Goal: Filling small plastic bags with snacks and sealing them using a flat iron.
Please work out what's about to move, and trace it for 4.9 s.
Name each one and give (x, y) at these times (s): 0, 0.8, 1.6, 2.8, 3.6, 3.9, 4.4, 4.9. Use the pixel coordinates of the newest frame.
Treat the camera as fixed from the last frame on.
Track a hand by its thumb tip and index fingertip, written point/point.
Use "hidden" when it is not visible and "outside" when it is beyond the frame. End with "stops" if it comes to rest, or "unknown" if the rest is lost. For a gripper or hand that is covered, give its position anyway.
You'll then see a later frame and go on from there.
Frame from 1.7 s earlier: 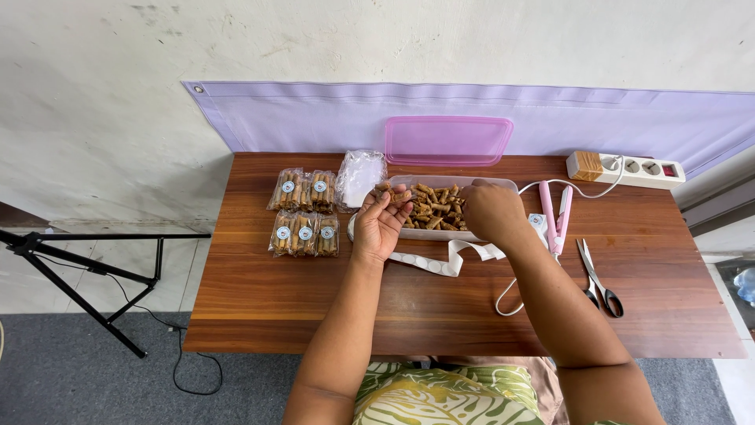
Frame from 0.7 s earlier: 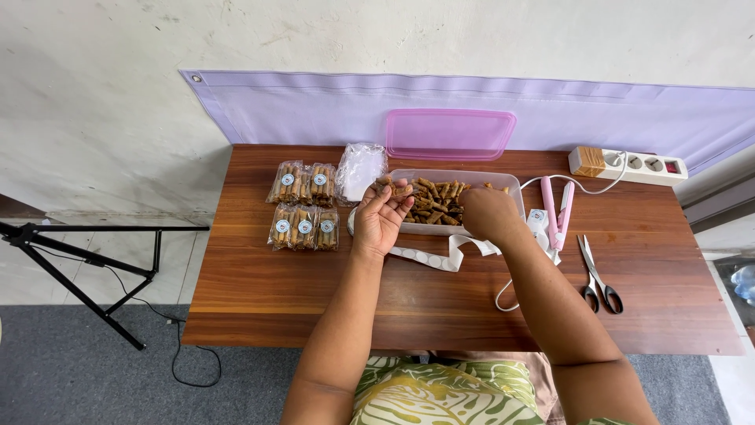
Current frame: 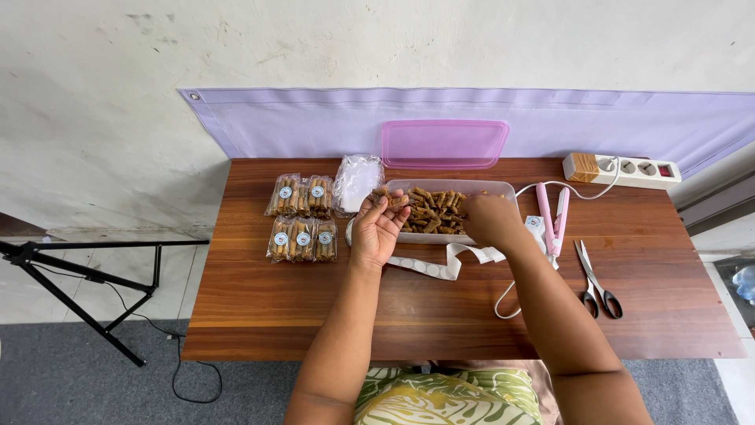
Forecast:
metal tongs: hidden hidden hidden hidden hidden hidden (451, 193) (433, 197)
right hand: (470, 224)/(466, 219) (462, 214)/(460, 202) (439, 205)/(440, 209) (458, 218)/(457, 210) (465, 222)/(459, 220) (462, 218)/(460, 213) (454, 204)/(460, 191) (431, 209)/(436, 196)

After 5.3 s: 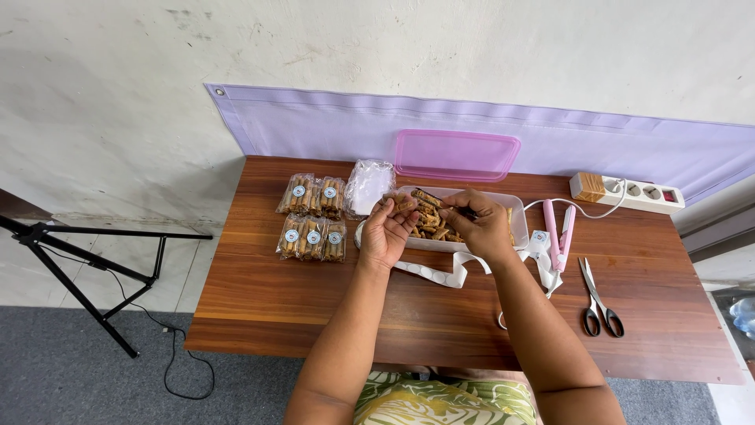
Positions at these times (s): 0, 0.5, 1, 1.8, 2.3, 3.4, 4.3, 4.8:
small clear plastic snack bag: (399, 204) (397, 206) (396, 206) (396, 204) (397, 204) (401, 204) (423, 213) (442, 225)
metal tongs: (444, 205) (442, 211) (442, 209) (438, 207) (440, 209) (440, 208) (481, 210) (494, 217)
brown snack stick: (425, 196) (425, 204) (426, 201) (419, 200) (413, 200) (408, 201) hidden hidden
left hand: (392, 201)/(395, 196) (386, 198)/(390, 197) (397, 203)/(393, 197) (389, 199)/(387, 196) (394, 201)/(390, 195) (402, 206)/(396, 193) (418, 210)/(417, 200) (439, 220)/(436, 214)
right hand: (441, 213)/(444, 204) (439, 217)/(442, 208) (439, 214)/(443, 205) (431, 211)/(433, 200) (440, 214)/(438, 206) (447, 217)/(445, 210) (487, 222)/(491, 215) (453, 240)/(462, 221)

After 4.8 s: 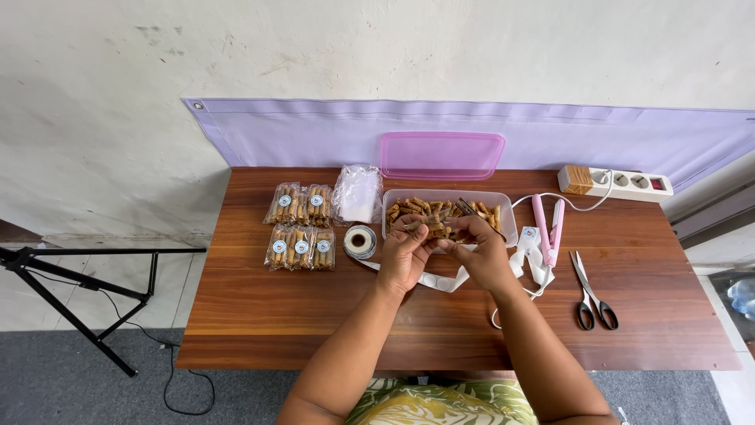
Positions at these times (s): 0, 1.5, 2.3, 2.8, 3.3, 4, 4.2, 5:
small clear plastic snack bag: (427, 229) (458, 220) (443, 246) (444, 246) (442, 242) stops
left hand: (424, 225)/(421, 219) (445, 243)/(443, 225) (432, 237)/(434, 231) (436, 241)/(439, 230) (437, 241)/(440, 233) (441, 242)/(439, 231) stops
right hand: (439, 244)/(447, 224) (471, 219)/(475, 219) (451, 245)/(452, 239) (449, 253)/(451, 244) (452, 248)/(452, 244) (451, 248)/(451, 247) (451, 247)/(451, 248) (446, 250)/(445, 244)

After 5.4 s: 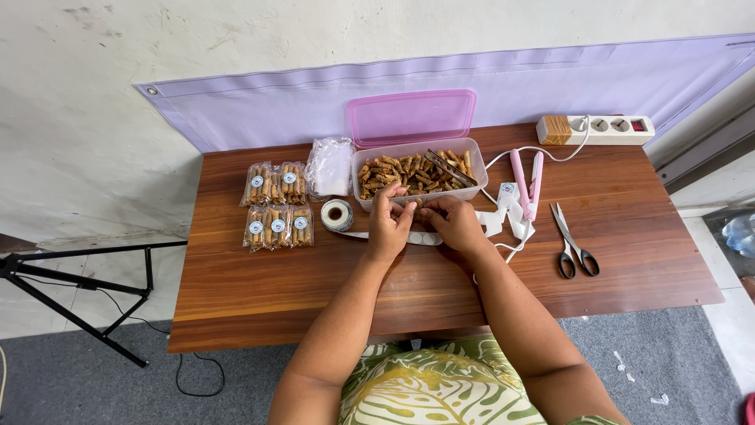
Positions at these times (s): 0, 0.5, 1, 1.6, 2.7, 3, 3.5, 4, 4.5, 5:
small clear plastic snack bag: (416, 209) (416, 208) (416, 208) (416, 208) (417, 212) (410, 208) (403, 203) (409, 210) (410, 217) (409, 221)
pink flat iron: (528, 185) (528, 185) (530, 183) (551, 176) (464, 179) (458, 179) (455, 175) (445, 196) (440, 208) (438, 209)
left hand: (409, 203)/(399, 184) (401, 204)/(381, 184) (519, 230)/(513, 212) (536, 223)/(529, 206) (426, 218)/(416, 213) (421, 213)/(407, 213) (404, 203)/(403, 201) (421, 214)/(415, 207) (425, 222)/(420, 208) (428, 224)/(422, 209)
right hand: (425, 210)/(425, 208) (455, 192)/(455, 192) (540, 198)/(556, 192) (552, 191)/(575, 183) (440, 198)/(448, 191) (450, 198)/(453, 197) (456, 199)/(459, 187) (445, 217)/(451, 192) (443, 229)/(445, 203) (443, 227)/(445, 207)

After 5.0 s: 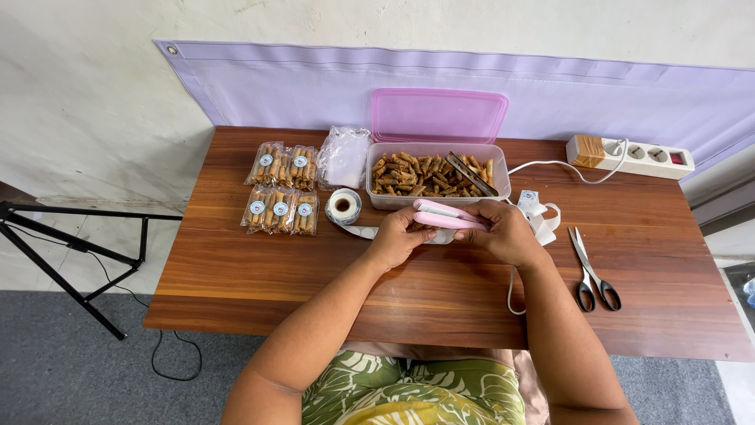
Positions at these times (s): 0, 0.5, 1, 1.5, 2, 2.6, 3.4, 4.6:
pink flat iron: (452, 217) (452, 217) (450, 218) (443, 218) (435, 213) (429, 211) stops
left hand: (439, 231)/(435, 214) (438, 232)/(434, 213) (429, 217)/(425, 197) (423, 216)/(420, 203) (421, 210)/(418, 199) (415, 206)/(412, 197) (413, 203)/(410, 194) (423, 209)/(415, 197)
right hand: (455, 237)/(460, 215) (458, 232)/(462, 216) (455, 232)/(459, 219) (447, 230)/(451, 215) (437, 221)/(439, 208) (430, 219)/(433, 210) stops

